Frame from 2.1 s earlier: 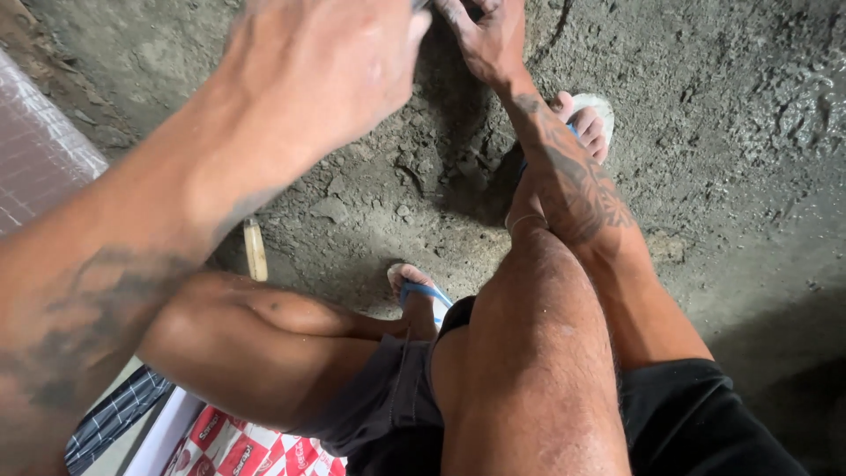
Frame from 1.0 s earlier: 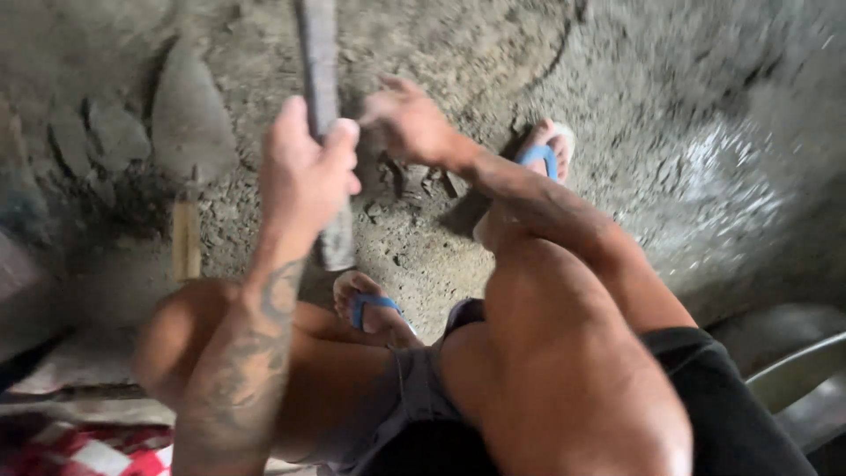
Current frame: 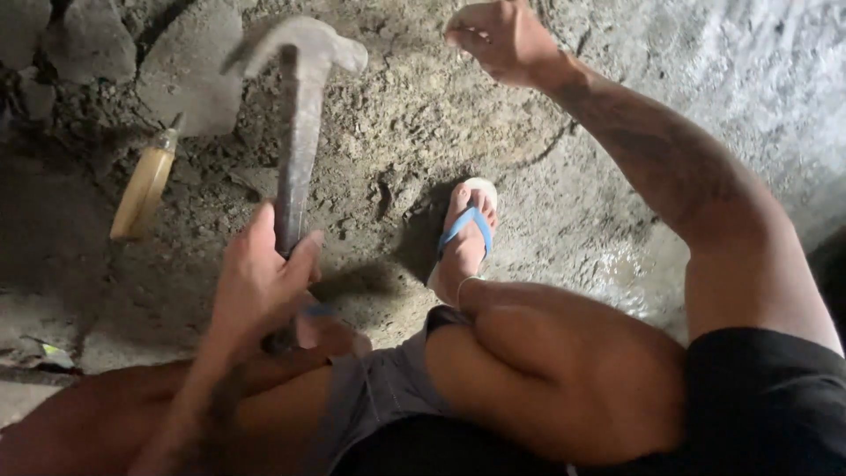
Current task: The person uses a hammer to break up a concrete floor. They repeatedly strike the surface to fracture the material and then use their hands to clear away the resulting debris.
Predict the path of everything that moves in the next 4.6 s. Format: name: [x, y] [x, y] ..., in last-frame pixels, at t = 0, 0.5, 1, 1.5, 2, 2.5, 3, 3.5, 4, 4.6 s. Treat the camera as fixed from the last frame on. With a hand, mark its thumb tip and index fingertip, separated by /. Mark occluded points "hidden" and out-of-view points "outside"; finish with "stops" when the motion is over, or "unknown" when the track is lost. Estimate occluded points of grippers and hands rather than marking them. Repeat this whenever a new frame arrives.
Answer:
claw hammer: [299, 159] [391, 112] [394, 125] [390, 112] [400, 107] [399, 113] [400, 137] [391, 128] [394, 117] [395, 103]
small metal chisel nail: [492, 46] [451, 57] [453, 64] [458, 64] [462, 69] [454, 46] [457, 67] [456, 63] [456, 57] [457, 48]
left hand: [319, 235]/[295, 248] [396, 172]/[374, 174] [405, 165]/[390, 172] [400, 154]/[388, 159] [411, 157]/[397, 152] [413, 154]/[391, 149] [412, 171]/[395, 187] [406, 169]/[396, 185] [406, 161]/[399, 169] [408, 147]/[391, 150]
right hand: [450, 31]/[450, 45] [453, 38]/[454, 63] [449, 44]/[442, 61] [451, 48]/[449, 66] [454, 58]/[451, 71] [465, 51]/[467, 66] [463, 68]/[452, 70] [462, 69]/[457, 66] [461, 66]/[461, 66] [463, 40]/[459, 54]

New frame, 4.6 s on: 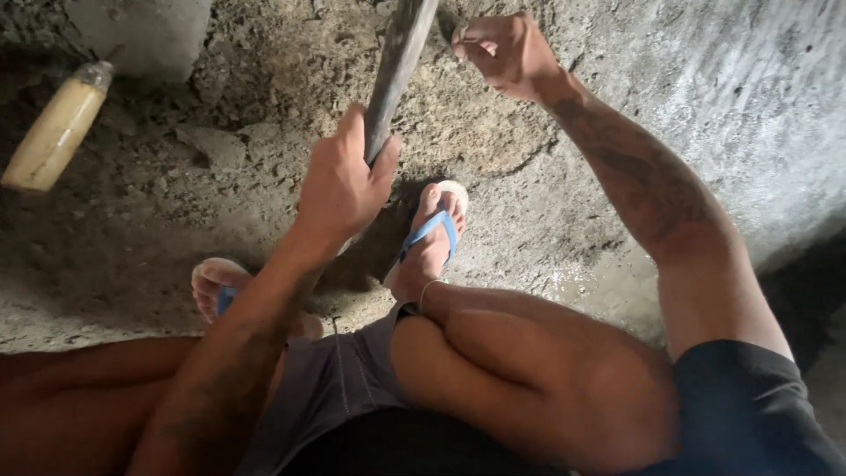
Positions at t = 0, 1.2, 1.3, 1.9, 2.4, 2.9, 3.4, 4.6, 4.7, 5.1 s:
claw hammer: [387, 90] [389, 95] [391, 92] [385, 95] [402, 91] [427, 100] [431, 90] [428, 94] [436, 93] [416, 98]
left hand: [394, 139]/[375, 140] [396, 144]/[380, 144] [399, 138]/[381, 136] [387, 138]/[376, 137] [403, 137]/[389, 122] [416, 149]/[405, 133] [424, 134]/[411, 107] [430, 135]/[410, 121] [427, 142]/[410, 128] [411, 142]/[395, 134]
right hand: [465, 38]/[458, 52] [476, 47]/[464, 49] [477, 34]/[468, 36] [469, 35]/[463, 53] [482, 44]/[468, 55] [488, 45]/[480, 63] [483, 44]/[479, 61] [481, 40]/[477, 57] [477, 42]/[462, 50] [472, 53]/[466, 62]

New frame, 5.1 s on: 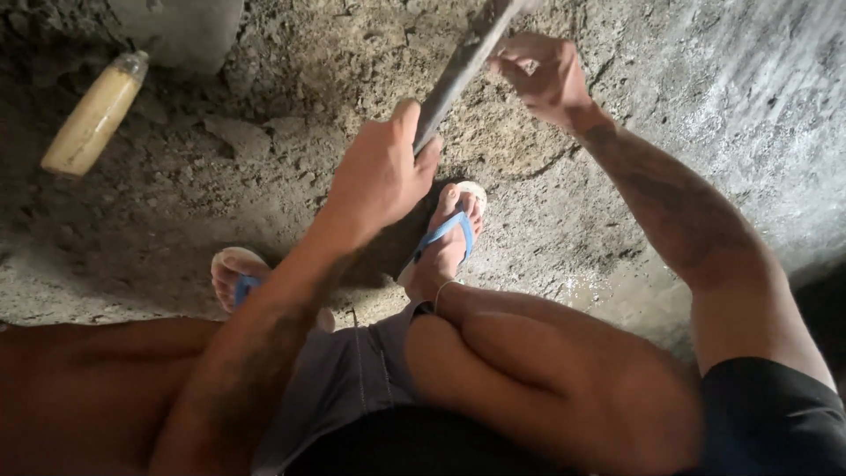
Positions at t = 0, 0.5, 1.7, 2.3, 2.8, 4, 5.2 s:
claw hammer: [443, 98] [451, 89] [455, 85] [425, 94] [411, 81] [389, 137] [412, 133]
left hand: [435, 141]/[419, 132] [443, 143]/[420, 134] [444, 145]/[422, 129] [424, 150]/[402, 148] [417, 139]/[394, 144] [407, 185]/[393, 182] [427, 188]/[410, 181]
right hand: [501, 54]/[494, 63] [493, 47]/[491, 64] [486, 61]/[471, 67] [475, 65]/[466, 73] [480, 62]/[468, 67] [469, 85]/[453, 79] [481, 90]/[468, 81]

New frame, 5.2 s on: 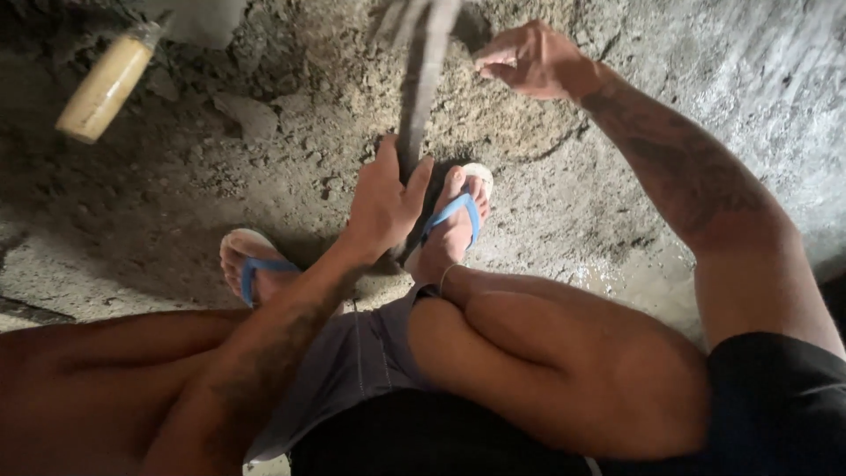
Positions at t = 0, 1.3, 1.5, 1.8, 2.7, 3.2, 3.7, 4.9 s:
claw hammer: [416, 108] [405, 77] [413, 71] [438, 65] [457, 50] [457, 56] [442, 62] [455, 68]
small metal chisel nail: [477, 70] [493, 46] [508, 37] [511, 53] [512, 54] [510, 65] [491, 77] hidden
left hand: [431, 162]/[415, 158] [419, 133]/[405, 141] [426, 122]/[410, 120] [453, 114]/[432, 114] [464, 91]/[446, 85] [452, 109]/[441, 89] [443, 110]/[428, 107] [439, 127]/[426, 119]
right hand: [485, 69]/[472, 61] [496, 55]/[491, 61] [508, 36]/[507, 45] [515, 34]/[513, 48] [513, 36]/[510, 48] [506, 52]/[506, 59] [496, 65]/[495, 77] [493, 48]/[486, 66]

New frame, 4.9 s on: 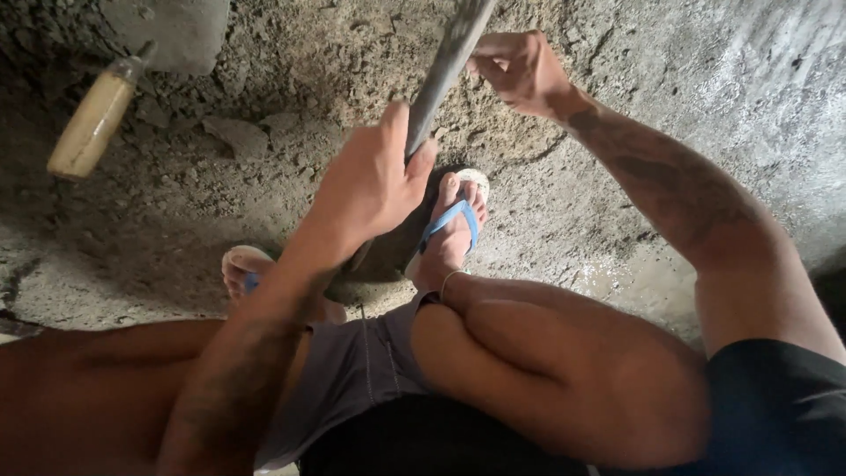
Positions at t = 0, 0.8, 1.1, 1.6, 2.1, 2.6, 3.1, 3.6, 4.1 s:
claw hammer: [436, 86] [433, 79] [428, 94] [428, 83] [429, 71] [421, 69] [408, 91] [397, 86] [388, 91]
left hand: [424, 146]/[410, 138] [432, 136]/[410, 122] [412, 152]/[398, 143] [415, 140]/[402, 125] [421, 131]/[405, 121] [414, 127]/[397, 110] [401, 150]/[388, 146] [393, 143]/[382, 137] [388, 147]/[379, 137]
right hand: [479, 56]/[473, 75] [484, 17]/[491, 43] [485, 25]/[486, 53] [477, 14]/[473, 34] [488, 3]/[490, 30] [470, 0]/[461, 18] [452, 16]/[451, 35] [452, 13]/[444, 19] [449, 19]/[434, 24]

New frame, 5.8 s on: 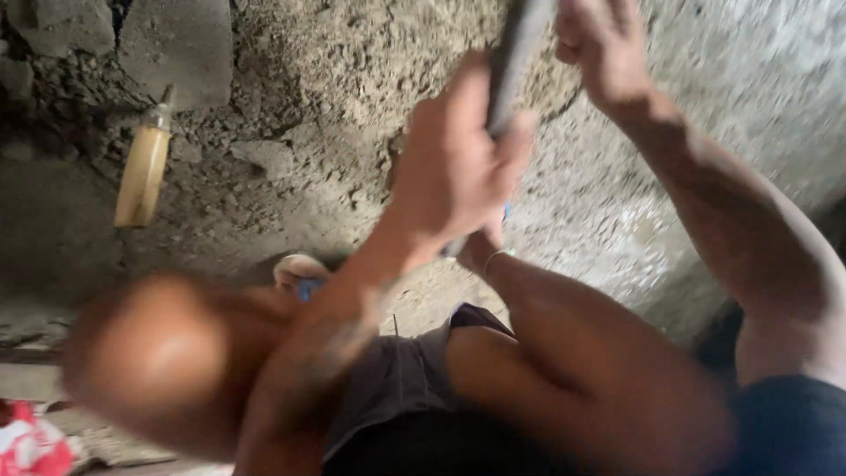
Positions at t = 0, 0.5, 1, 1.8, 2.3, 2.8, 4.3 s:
claw hammer: [510, 66] [619, 292] [673, 403] [744, 420] [734, 399] hidden [766, 422]
trowel with wooden handle: [161, 111] [161, 111] [161, 111] [483, 235] [327, 232] [320, 246] [440, 185]
left hand: [517, 105]/[523, 78] [705, 364]/[708, 287] [607, 200]/[596, 167] [429, 245]/[433, 241] [314, 254]/[317, 231] [290, 274]/[267, 273] [400, 195]/[398, 216]
right hand: outside/[576, 49] [518, 220]/[518, 235] [725, 303]/[716, 323] [770, 407]/[793, 426] [798, 399]/[802, 408] unknown

